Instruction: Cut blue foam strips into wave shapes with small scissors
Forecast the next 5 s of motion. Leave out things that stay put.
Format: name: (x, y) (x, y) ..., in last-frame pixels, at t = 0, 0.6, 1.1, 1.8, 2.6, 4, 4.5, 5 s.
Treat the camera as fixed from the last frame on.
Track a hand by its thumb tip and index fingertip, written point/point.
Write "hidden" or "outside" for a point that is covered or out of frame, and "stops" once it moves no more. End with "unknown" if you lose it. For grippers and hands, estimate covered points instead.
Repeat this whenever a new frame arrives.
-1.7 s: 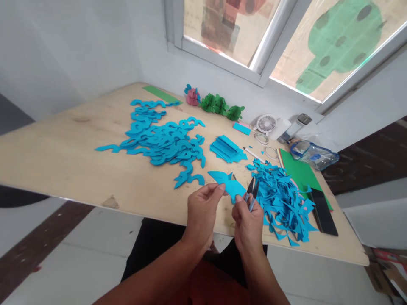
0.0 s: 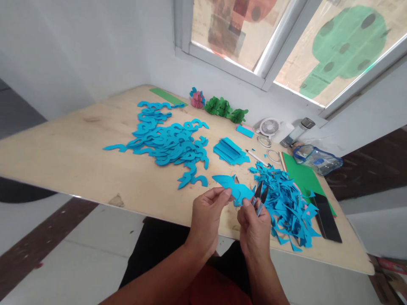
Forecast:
small black thread snips: (260, 199) (259, 199) (242, 207) (239, 209) (240, 206) (241, 201) stops
blue foam strip with wavy edge: (234, 188) (234, 188) (229, 178) (232, 180) (232, 181) stops
left hand: (234, 190)/(232, 195) (233, 189)/(230, 195) (229, 180)/(222, 184) (234, 183)/(224, 185) (234, 186)/(226, 188) (236, 188)/(226, 189) stops
right hand: (245, 197)/(254, 211) (244, 198)/(252, 212) (249, 205)/(231, 210) (245, 206)/(229, 213) (246, 205)/(230, 212) (244, 206)/(230, 216) stops

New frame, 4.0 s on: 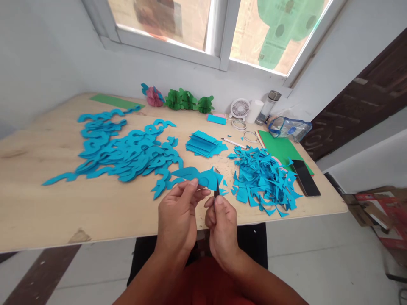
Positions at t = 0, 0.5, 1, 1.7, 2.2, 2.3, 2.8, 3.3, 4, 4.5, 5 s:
small black thread snips: (217, 192) (218, 192) (217, 192) (215, 193) (216, 194) (215, 194) (215, 196) (216, 197) (216, 198) (221, 194) (226, 205)
blue foam strip with wavy edge: (199, 177) (199, 178) (200, 178) (199, 180) (200, 183) (199, 183) (199, 185) (200, 186) (201, 187) (202, 188) (208, 204)
left hand: (203, 182)/(195, 186) (203, 182)/(194, 186) (204, 183)/(196, 187) (201, 184)/(196, 188) (200, 185)/(195, 191) (200, 184)/(195, 191) (199, 187)/(195, 192) (200, 187)/(195, 193) (201, 187)/(197, 196) (202, 188)/(199, 196) (208, 203)/(203, 218)
right hand: (220, 197)/(209, 210) (220, 196)/(208, 210) (220, 195)/(208, 210) (219, 196)/(208, 213) (218, 197)/(208, 215) (218, 197)/(208, 215) (218, 199)/(208, 217) (218, 200)/(209, 218) (219, 200)/(209, 219) (224, 199)/(214, 214) (213, 208)/(217, 215)

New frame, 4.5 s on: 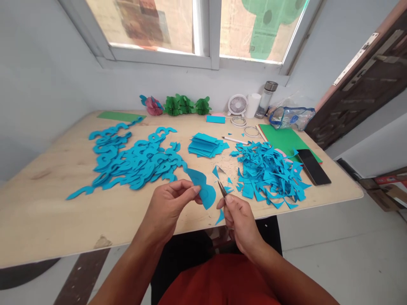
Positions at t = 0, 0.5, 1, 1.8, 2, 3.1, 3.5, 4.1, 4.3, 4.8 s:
small black thread snips: (223, 191) (229, 201) (226, 210) (238, 204) (242, 203) (234, 187) (230, 183) (227, 183) (226, 183) (223, 182)
blue foam strip with wavy edge: (203, 187) (210, 202) (207, 214) (219, 205) (223, 204) (220, 206) (219, 201) (217, 203) stops
left hand: (203, 187)/(200, 195) (210, 201)/(206, 215) (207, 213)/(202, 226) (219, 205)/(215, 216) (224, 204)/(221, 213) (220, 206)/(219, 210) (214, 200)/(213, 204) (215, 201)/(210, 208) (214, 200)/(210, 209) (212, 199)/(206, 209)
right hand: (227, 196)/(219, 211) (217, 205)/(222, 212) (212, 217)/(221, 225) (224, 210)/(231, 215) (229, 208)/(235, 214) (222, 195)/(228, 200) (219, 190)/(225, 197) (217, 192)/(223, 199) (217, 192)/(223, 199) (214, 193)/(220, 197)

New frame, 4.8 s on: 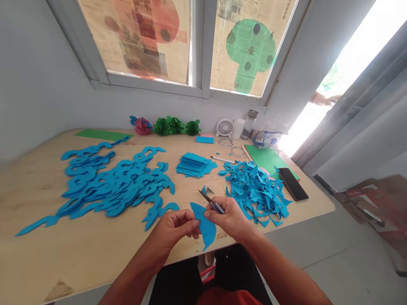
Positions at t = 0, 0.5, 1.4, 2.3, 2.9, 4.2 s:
small black thread snips: (212, 202) (211, 204) (205, 206) (202, 208) (211, 208) (214, 210)
blue foam strip with wavy edge: (205, 225) (203, 226) (199, 228) (197, 230) (198, 219) (199, 223)
left hand: (202, 220)/(196, 232) (200, 222)/(194, 233) (199, 228)/(189, 237) (196, 230)/(190, 241) (196, 219)/(193, 231) (200, 222)/(196, 230)
right hand: (204, 214)/(209, 218) (201, 215)/(206, 219) (196, 221)/(201, 223) (190, 222)/(198, 224) (198, 217)/(206, 224) (205, 220)/(211, 227)

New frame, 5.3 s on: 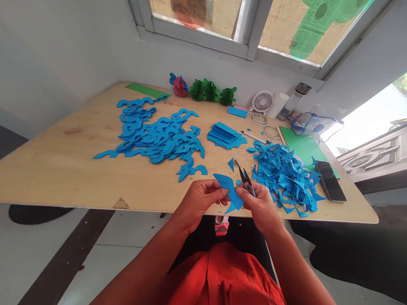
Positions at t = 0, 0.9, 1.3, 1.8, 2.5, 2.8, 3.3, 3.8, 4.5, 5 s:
small black thread snips: (247, 183) (246, 182) (246, 183) (246, 184) (246, 184) (249, 180) (247, 190) (249, 191) (251, 191) (255, 187)
blue foam strip with wavy edge: (230, 191) (237, 204) (238, 206) (238, 207) (238, 209) (235, 201) (232, 197) (232, 195) (223, 181) (225, 182)
left hand: (231, 191)/(227, 197) (240, 205)/(236, 208) (239, 207)/(233, 215) (237, 210)/(233, 218) (237, 209)/(233, 218) (234, 200)/(230, 209) (234, 198)/(229, 207) (232, 196)/(227, 206) (225, 185)/(220, 193) (226, 186)/(222, 194)
right hand: (235, 189)/(241, 199) (234, 188)/(236, 197) (234, 191)/(238, 199) (234, 192)/(238, 200) (233, 193)/(238, 199) (238, 188)/(239, 195) (235, 197)/(237, 203) (237, 198)/(243, 205) (242, 195)/(240, 201) (243, 190)/(241, 195)

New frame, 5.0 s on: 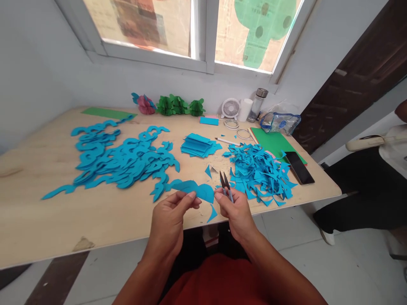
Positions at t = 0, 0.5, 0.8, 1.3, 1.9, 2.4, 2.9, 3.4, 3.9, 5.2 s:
small black thread snips: (226, 188) (225, 189) (225, 190) (225, 192) (231, 185) (223, 190) (223, 189) (223, 191) (221, 190) (207, 200)
blue foam strip with wavy edge: (196, 190) (200, 192) (201, 192) (200, 195) (194, 193) (198, 196) (199, 197) (198, 197) (196, 199) (189, 186)
left hand: (197, 193)/(194, 202) (200, 195)/(195, 204) (202, 195)/(196, 202) (202, 196)/(195, 206) (196, 197)/(190, 207) (198, 199)/(194, 208) (198, 202)/(195, 205) (195, 205)/(195, 205) (200, 202)/(196, 212) (198, 190)/(195, 195)
right hand: (215, 194)/(215, 199) (212, 196)/(217, 202) (213, 197)/(217, 202) (214, 195)/(215, 199) (223, 189)/(218, 193) (210, 197)/(216, 205) (210, 196)/(216, 204) (210, 197)/(216, 206) (209, 199)/(214, 206) (210, 200)/(199, 215)

